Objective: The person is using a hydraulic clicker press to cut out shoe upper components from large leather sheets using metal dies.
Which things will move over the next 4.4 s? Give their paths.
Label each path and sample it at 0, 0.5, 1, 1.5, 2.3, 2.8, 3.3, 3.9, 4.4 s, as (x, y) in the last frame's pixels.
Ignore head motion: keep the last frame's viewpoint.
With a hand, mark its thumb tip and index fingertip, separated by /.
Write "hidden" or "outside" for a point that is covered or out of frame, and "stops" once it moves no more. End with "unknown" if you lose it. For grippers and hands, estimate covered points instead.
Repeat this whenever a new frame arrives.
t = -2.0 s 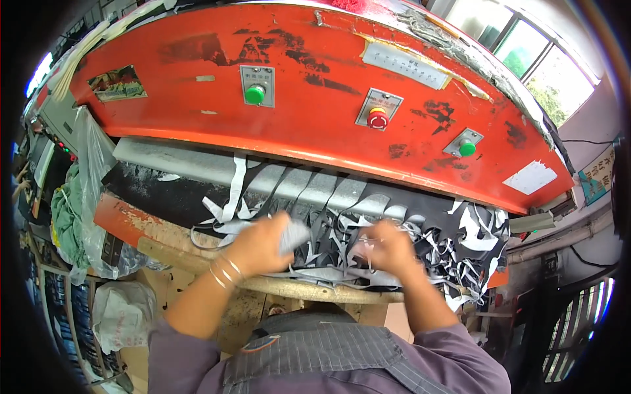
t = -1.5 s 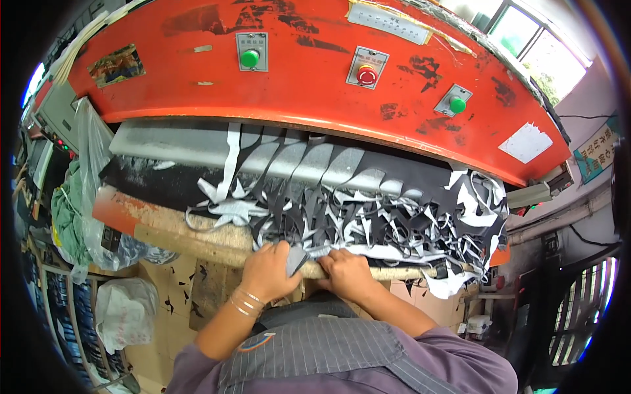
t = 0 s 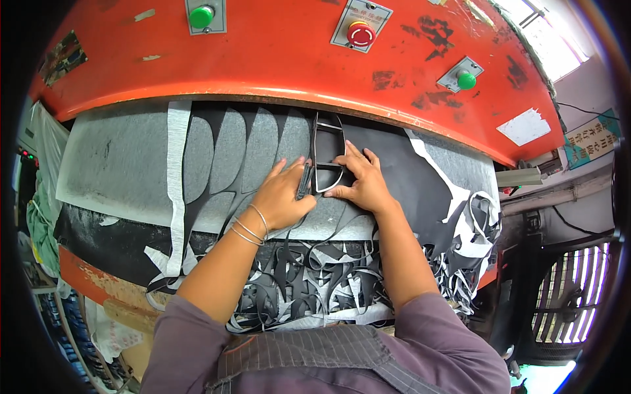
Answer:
curved metal cutting die: (328, 153) (327, 191) (327, 191) (327, 191) (353, 135) (355, 147) (357, 166) stops
stack of cut leather pieces: (304, 182) (157, 97) (272, 335) (271, 325) (301, 239) (307, 245) (166, 128) (304, 329) (295, 311)
sliding press table with wooden handle bar: (281, 217) (281, 217) (273, 227) (280, 214) (284, 216) stops
left hand: (310, 199)/(310, 167) (193, 86)/(173, 77) (272, 342)/(263, 326) (271, 334)/(259, 320) (301, 251)/(296, 225) (302, 258)/(301, 225) (201, 114)/(180, 112) (298, 337)/(294, 320) (299, 324)/(289, 306)
right hand: (327, 199)/(337, 163) (477, 108)/(503, 101) (303, 341)/(304, 317) (293, 332)/(299, 314) (335, 156)/(356, 145) (338, 193)/(356, 157) (449, 122)/(464, 116) (312, 336)/(315, 315) (321, 307)/(323, 286)

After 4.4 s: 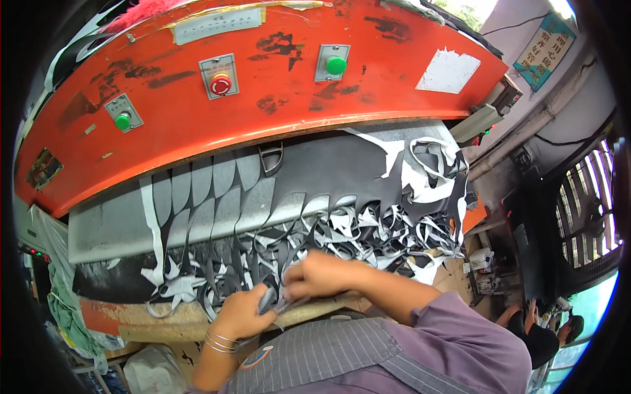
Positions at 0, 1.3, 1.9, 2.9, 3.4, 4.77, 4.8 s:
curved metal cutting die: (271, 158) (302, 165) (299, 177) (299, 177) (288, 143) (328, 162) (329, 162)
stack of cut leather pieces: (268, 298) (301, 233) (128, 193) (283, 302) (253, 199) (254, 218) (253, 217)
left hand: (273, 309)/(262, 295) (301, 243)/(291, 222) (141, 179)/(132, 182) (287, 313)/(271, 302) (266, 206)/(261, 202) (261, 200)/(243, 191) (258, 201)/(243, 193)
right hand: (287, 289)/(289, 272) (309, 210)/(316, 178) (330, 121)/(351, 103) (313, 309)/(309, 293) (275, 168)/(293, 151) (327, 206)/(336, 174) (327, 206)/(336, 173)

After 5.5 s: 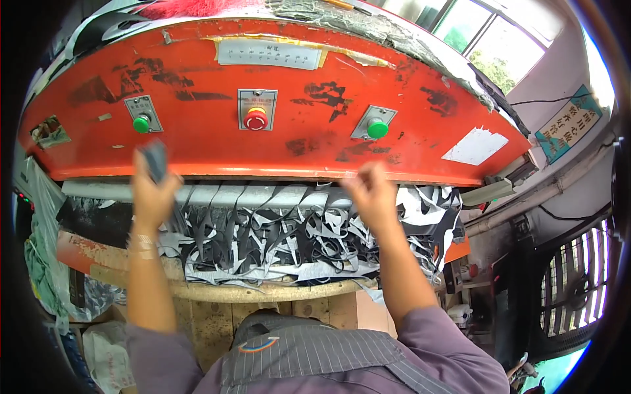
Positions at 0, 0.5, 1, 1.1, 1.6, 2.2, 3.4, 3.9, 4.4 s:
curved metal cutting die: (323, 184) (323, 184) (332, 140) (332, 140) (350, 157) (351, 162) (344, 177) (341, 154) (363, 162)
stack of cut leather pieces: (156, 163) (281, 278) (303, 201) (308, 203) (333, 209) (334, 200) (290, 274) (327, 207) (331, 186)
black leather sheet with cutouts: (301, 227) (301, 227) (301, 227) (301, 227) (301, 227) (301, 227) (301, 227) (301, 227) (317, 208)
sliding press table with wooden handle bar: (261, 236) (262, 220) (281, 215) (281, 215) (281, 215) (281, 215) (277, 222) (301, 212) (301, 212)
left hand: (180, 173)/(166, 155) (285, 293)/(270, 271) (303, 217)/(298, 190) (305, 215)/(303, 189) (330, 220)/(328, 194) (329, 212)/(321, 190) (290, 291)/(277, 271) (323, 221)/(323, 189) (344, 191)/(341, 168)
right hand: (343, 183)/(357, 180) (303, 287)/(303, 275) (303, 160)/(321, 150) (311, 155)/(326, 146) (341, 198)/(352, 171) (343, 203)/(356, 175) (313, 277)/(313, 268) (330, 161)/(350, 150) (380, 148)/(395, 142)

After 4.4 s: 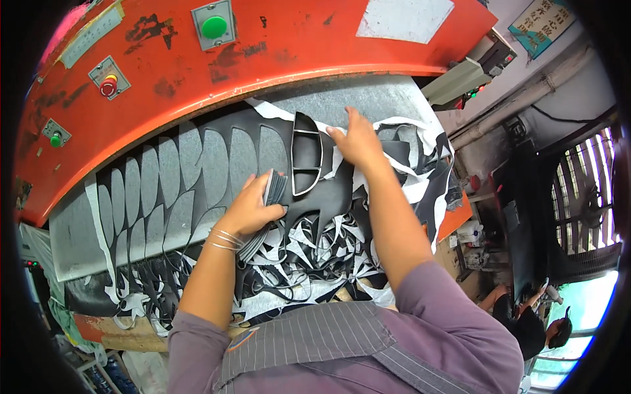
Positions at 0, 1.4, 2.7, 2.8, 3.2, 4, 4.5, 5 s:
curved metal cutting die: (307, 154) (296, 151) hidden hidden (304, 167) (314, 161) (317, 166) (292, 150)
stack of cut leather pieces: (266, 209) (258, 207) (241, 318) (237, 312) (217, 331) (288, 214) (292, 214) (253, 195)
black leather sheet with cutouts: (281, 207) (266, 218) stops
sliding press table with wooden handle bar: (261, 222) (261, 222) (236, 245) (239, 238) (246, 228) (252, 230) stops
left hand: (281, 214)/(276, 178) (278, 210)/(279, 166) (247, 331)/(231, 313) (246, 327)/(227, 309) (229, 333)/(214, 309) (303, 216)/(290, 172) (303, 225)/(296, 175) (270, 200)/(271, 169)
right hand: (323, 131)/(347, 112) (313, 165)/(311, 146) (292, 320)/(292, 295) (289, 313)/(291, 292) (287, 319)/(285, 299) (332, 190)/(326, 130) (333, 196)/(321, 143) (309, 162)/(299, 119)

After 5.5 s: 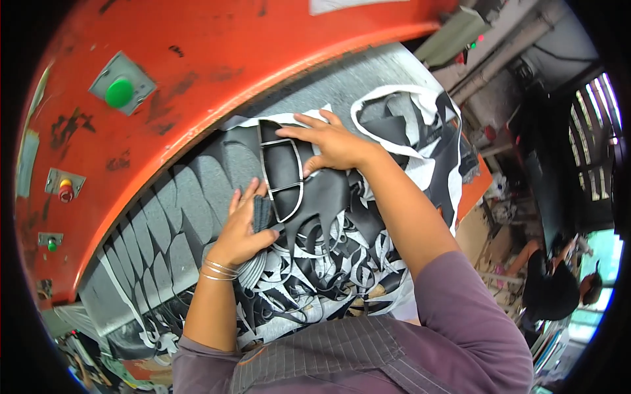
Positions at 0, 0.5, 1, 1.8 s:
curved metal cutting die: (282, 169) (294, 187) stops
stack of cut leather pieces: (258, 233) (145, 290) (118, 334) (269, 346)
sliding press table with wooden handle bar: (266, 231) (266, 231) (266, 231) (249, 233)
left hand: (276, 237)/(266, 186) (136, 276)/(128, 265) (101, 324)/(99, 326) (279, 344)/(256, 326)
right hand: (309, 176)/(282, 132) (324, 205)/(319, 148) (217, 252)/(229, 236) (327, 309)/(319, 299)

